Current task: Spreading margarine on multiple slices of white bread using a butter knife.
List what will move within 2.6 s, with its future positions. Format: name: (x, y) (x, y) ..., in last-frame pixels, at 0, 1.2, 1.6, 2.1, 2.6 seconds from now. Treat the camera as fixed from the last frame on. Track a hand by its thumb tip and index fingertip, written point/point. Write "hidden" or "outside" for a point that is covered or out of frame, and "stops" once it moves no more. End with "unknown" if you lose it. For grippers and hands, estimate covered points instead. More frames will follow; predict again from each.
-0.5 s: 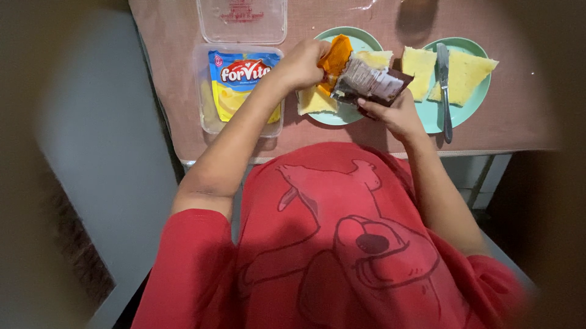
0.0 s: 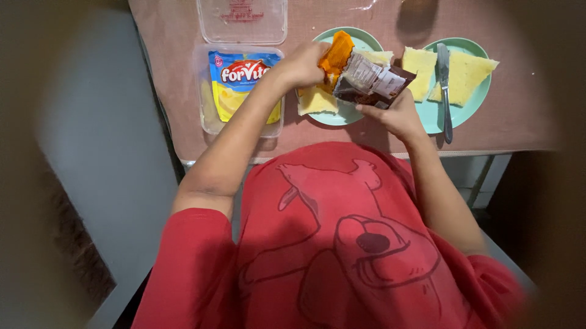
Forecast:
brown and orange foil packet: (363, 77) (363, 74) (362, 75) (359, 81) (353, 87)
left hand: (325, 75)/(335, 57) (326, 76)/(329, 57) (320, 74)/(327, 59) (317, 82)/(325, 70) (312, 88)/(325, 78)
right hand: (359, 108)/(366, 83) (359, 106)/(365, 80) (359, 105)/(366, 77) (355, 111)/(360, 83) (352, 117)/(357, 91)

